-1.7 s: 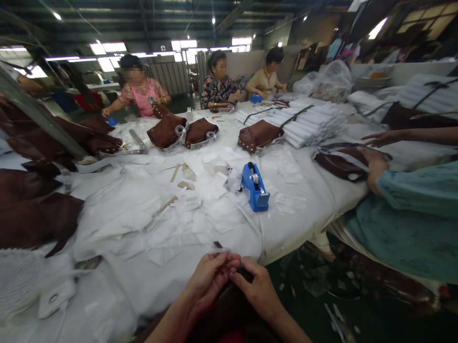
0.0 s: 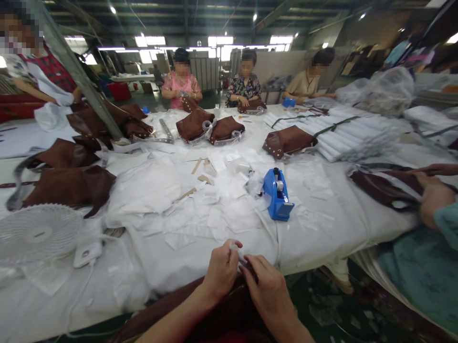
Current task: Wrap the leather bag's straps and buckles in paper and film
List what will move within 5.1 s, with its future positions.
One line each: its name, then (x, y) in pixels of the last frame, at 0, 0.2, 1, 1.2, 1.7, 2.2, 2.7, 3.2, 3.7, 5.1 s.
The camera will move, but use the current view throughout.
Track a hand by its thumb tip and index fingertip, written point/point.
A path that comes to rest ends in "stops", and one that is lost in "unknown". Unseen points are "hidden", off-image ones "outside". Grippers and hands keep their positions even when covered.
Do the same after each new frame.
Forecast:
brown leather bag: (230, 310) (232, 313) (215, 301) (212, 301) (218, 296) (216, 293) (215, 292) (215, 290) (213, 296) (212, 303)
small translucent wrapping film: (238, 253) (247, 254) (263, 258) (265, 259) (267, 257) (260, 254) (260, 254) (260, 256) (260, 253) (265, 256)
piece of clear tape: hidden hidden hidden hidden hidden hidden (286, 198) (289, 209) (288, 239) (256, 269)
left hand: (237, 249)/(244, 247) (248, 255)/(254, 243) (258, 266)/(266, 265) (257, 267)/(263, 270) (257, 271)/(259, 275) (257, 271)/(261, 280) (257, 272)/(263, 280) (258, 272)/(264, 281) (258, 271)/(262, 278) (256, 272)/(257, 267)
right hand: (246, 263)/(240, 260) (250, 262)/(246, 264) (255, 259)/(254, 258) (256, 258)/(255, 260) (257, 262)/(258, 262) (285, 214)/(283, 212) (287, 196)/(288, 202) (292, 209)/(289, 216) (287, 235)/(287, 243) (262, 266)/(265, 279)

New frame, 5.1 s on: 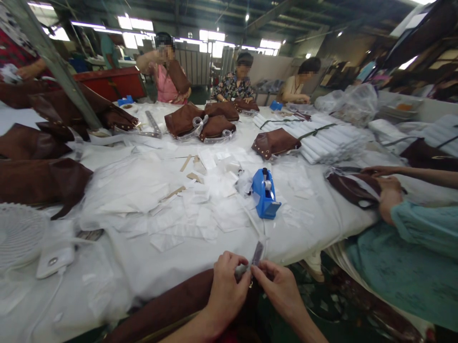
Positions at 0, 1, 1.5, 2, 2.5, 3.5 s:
small translucent wrapping film: (256, 255) (243, 257) (251, 257) (261, 266) (254, 256) (233, 264)
left hand: (247, 270)/(247, 265) (246, 272)/(244, 279) (242, 274)/(247, 279) (249, 274)/(247, 262) (262, 304)/(259, 271) (189, 279)/(200, 280)
right hand: (253, 264)/(255, 276) (271, 254)/(267, 252) (251, 268)/(250, 259) (255, 268)/(256, 275) (249, 256)/(253, 262) (288, 259)/(288, 250)

